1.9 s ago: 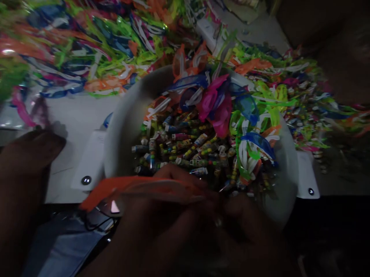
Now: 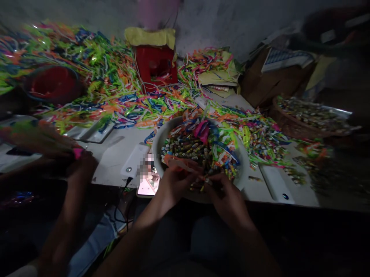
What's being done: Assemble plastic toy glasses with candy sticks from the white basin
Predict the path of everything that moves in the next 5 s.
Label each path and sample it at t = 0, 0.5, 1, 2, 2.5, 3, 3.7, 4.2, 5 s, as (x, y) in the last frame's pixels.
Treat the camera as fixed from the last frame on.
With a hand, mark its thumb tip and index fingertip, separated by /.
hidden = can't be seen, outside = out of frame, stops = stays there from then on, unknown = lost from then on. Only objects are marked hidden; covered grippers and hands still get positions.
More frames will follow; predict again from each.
orange toy glasses: (183, 164) (178, 163) (184, 162) (162, 153) (133, 133) (121, 137) stops
white basin of candy sticks: (201, 155) (201, 155) (201, 155) (201, 155) (208, 159) (208, 159) (202, 157) stops
left hand: (201, 174)/(198, 169) (200, 172)/(197, 165) (199, 172)/(196, 170) (168, 162)/(171, 157) (132, 132)/(126, 125) (157, 171)/(154, 161) (158, 165)/(154, 156) unknown
right hand: (207, 184)/(208, 181) (206, 186)/(207, 183) (202, 185)/(203, 185) (202, 189)/(199, 178) (203, 197)/(197, 194) (208, 197)/(202, 193) (207, 192)/(202, 187) (196, 165)/(192, 159) (195, 166)/(196, 163)

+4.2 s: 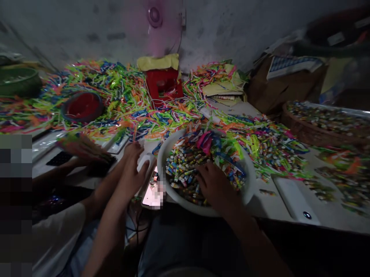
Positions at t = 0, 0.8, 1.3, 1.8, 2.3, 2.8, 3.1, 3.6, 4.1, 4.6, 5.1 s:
blue toy glasses with white arms: hidden (181, 132) (190, 163) (192, 163) (193, 164) (193, 165) (195, 171) (152, 151) (143, 152) (136, 153) hidden
wrapped candy stick: hidden hidden (223, 182) (217, 186) (213, 190) (214, 188) (215, 184) (147, 187) hidden hidden hidden
right hand: (198, 177)/(194, 170) (196, 178)/(197, 175) (224, 185)/(219, 179) (214, 189)/(215, 186) (213, 193)/(213, 190) (212, 191)/(210, 184) (215, 190)/(216, 189) (201, 196)/(202, 189) (200, 195)/(200, 183) (194, 193)/(192, 184) (208, 186)/(202, 179)

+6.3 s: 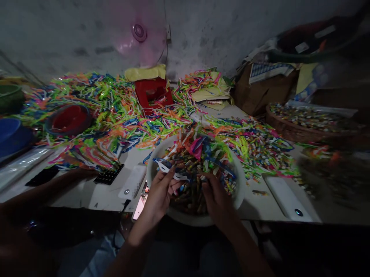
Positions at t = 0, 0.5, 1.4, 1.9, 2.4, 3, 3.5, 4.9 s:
blue toy glasses with white arms: (172, 171) (172, 172) (172, 171) (169, 171) (173, 172) (167, 171) (132, 164) (114, 167)
wrapped candy stick: (202, 178) (195, 184) (193, 186) (193, 187) (194, 187) (189, 187) hidden hidden
left hand: (177, 169)/(177, 164) (181, 173)/(177, 170) (183, 174)/(179, 170) (180, 172)/(176, 166) (184, 175)/(180, 170) (172, 172)/(172, 169) (140, 163)/(139, 158) (184, 178)/(190, 153)
right hand: (204, 183)/(199, 177) (196, 189)/(196, 186) (192, 192)/(187, 190) (195, 189)/(193, 189) (195, 190)/(191, 186) (192, 191)/(190, 186) (190, 192)/(187, 191) (192, 192)/(189, 194)

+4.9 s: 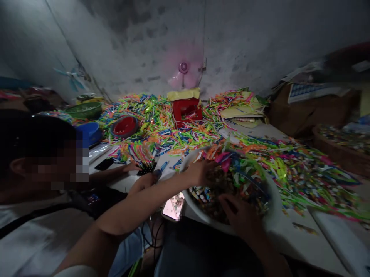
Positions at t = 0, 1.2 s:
handful of candy sticks: (209, 170) (126, 171)
left hand: (212, 185)/(219, 164) (131, 169)/(128, 168)

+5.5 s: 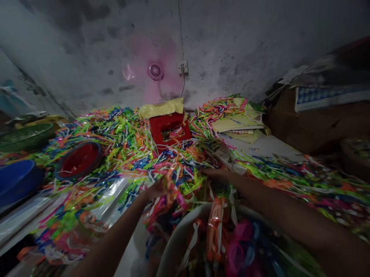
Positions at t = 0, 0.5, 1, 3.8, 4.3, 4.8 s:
bunch of colorful toy glasses: (182, 183) (184, 167) (216, 201) (228, 238) stops
small bunch of colorful toy glasses: hidden hidden hidden (195, 172) (192, 158) (222, 203)
left hand: (173, 191)/(171, 176) (185, 173)/(179, 160) (219, 256)/(197, 193) (201, 183)/(199, 177) (193, 160)/(191, 154) (239, 226)/(229, 185)

